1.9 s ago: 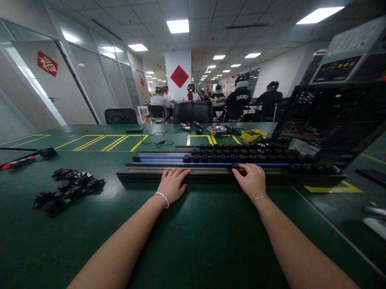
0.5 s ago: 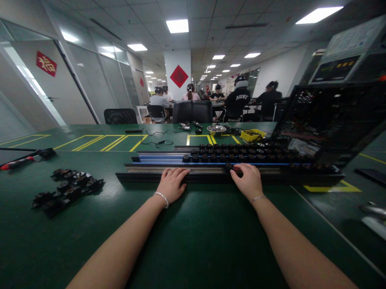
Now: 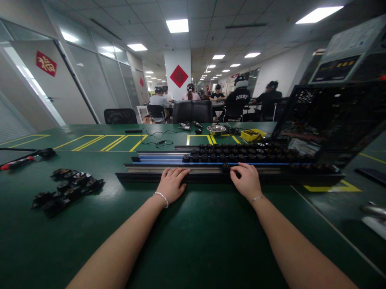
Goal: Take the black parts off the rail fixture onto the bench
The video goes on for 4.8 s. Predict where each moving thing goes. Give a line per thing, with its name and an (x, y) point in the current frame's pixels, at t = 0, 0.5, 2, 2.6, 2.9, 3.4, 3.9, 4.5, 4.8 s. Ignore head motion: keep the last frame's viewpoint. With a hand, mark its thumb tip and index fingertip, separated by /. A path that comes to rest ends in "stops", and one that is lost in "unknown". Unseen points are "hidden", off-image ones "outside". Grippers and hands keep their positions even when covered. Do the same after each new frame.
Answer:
small black plastic part: (226, 168) (222, 168) (216, 168) (212, 168) (211, 168) (209, 168) (208, 168) stops
right hand: (232, 172)/(230, 173) (229, 173)/(226, 173) (223, 177)/(220, 172) (220, 179)/(216, 172) (219, 180)/(215, 172) (217, 182)/(213, 172) (215, 184)/(212, 172) (215, 184)/(210, 172) (215, 184)/(208, 172)

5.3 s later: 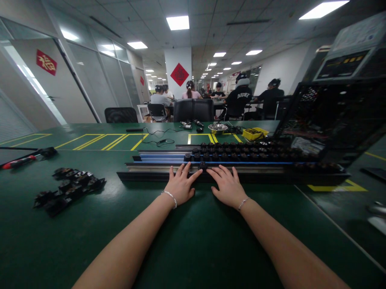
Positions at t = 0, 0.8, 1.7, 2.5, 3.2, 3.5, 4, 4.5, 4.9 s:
small black plastic part: (203, 166) (200, 166) (197, 166) (192, 165) (186, 165) (186, 166) (182, 166) (179, 165) (175, 166)
left hand: (193, 190)/(202, 170) (194, 189)/(202, 169) (194, 187)/(203, 167) (191, 182)/(196, 169) (188, 182)/(191, 166) (188, 182)/(191, 167) (186, 181)/(188, 167) (182, 180)/(184, 167) (180, 180)/(181, 168)

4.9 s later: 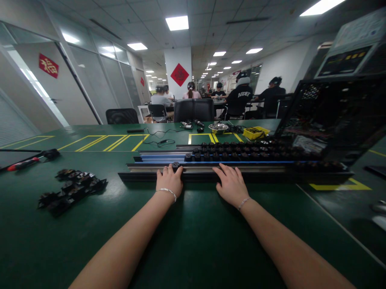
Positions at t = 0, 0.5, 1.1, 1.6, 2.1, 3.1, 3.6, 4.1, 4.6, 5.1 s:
small black plastic part: (176, 166) (173, 166) (167, 166) (166, 166) (164, 166) (160, 166) (157, 165) (154, 165) (150, 165) (148, 165)
left hand: (180, 180)/(181, 168) (179, 181)/(178, 167) (175, 183)/(173, 167) unknown

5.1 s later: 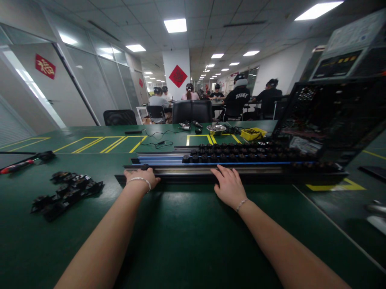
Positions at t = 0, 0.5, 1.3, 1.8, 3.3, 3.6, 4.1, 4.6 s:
small black plastic part: (145, 167) (142, 167) (137, 167) (134, 167) (128, 166) (127, 166) (125, 167) (123, 167)
left hand: (160, 177)/(151, 172) (158, 176)/(148, 171) (154, 175)/(145, 171) (153, 175)/(144, 172) (142, 170)/(132, 169) (140, 169)/(131, 169) (141, 170)/(134, 167) (137, 169)/(131, 168)

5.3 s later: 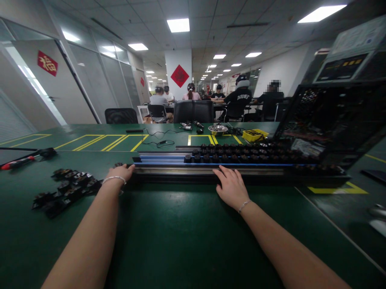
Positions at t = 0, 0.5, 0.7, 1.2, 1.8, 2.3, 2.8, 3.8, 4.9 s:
small black plastic part: (119, 165) hidden hidden hidden (99, 182) stops
small black plastic part: hidden hidden hidden hidden hidden (290, 173) (287, 171) (281, 170) (272, 169)

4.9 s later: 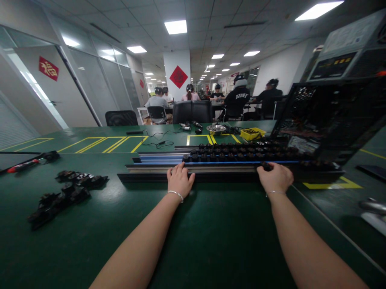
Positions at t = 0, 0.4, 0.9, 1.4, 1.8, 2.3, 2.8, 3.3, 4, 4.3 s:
small black plastic part: (267, 166) (264, 166) (261, 167) (258, 166) (257, 166) (253, 166) (251, 166) (248, 166) (245, 166) (245, 166)
right hand: (261, 167)/(266, 165) (258, 167)/(264, 165) (255, 167)/(260, 166) (253, 167)/(258, 166) (252, 167)/(258, 166) (249, 167)/(254, 166) (247, 167)/(252, 166) (245, 167)/(250, 166) stops

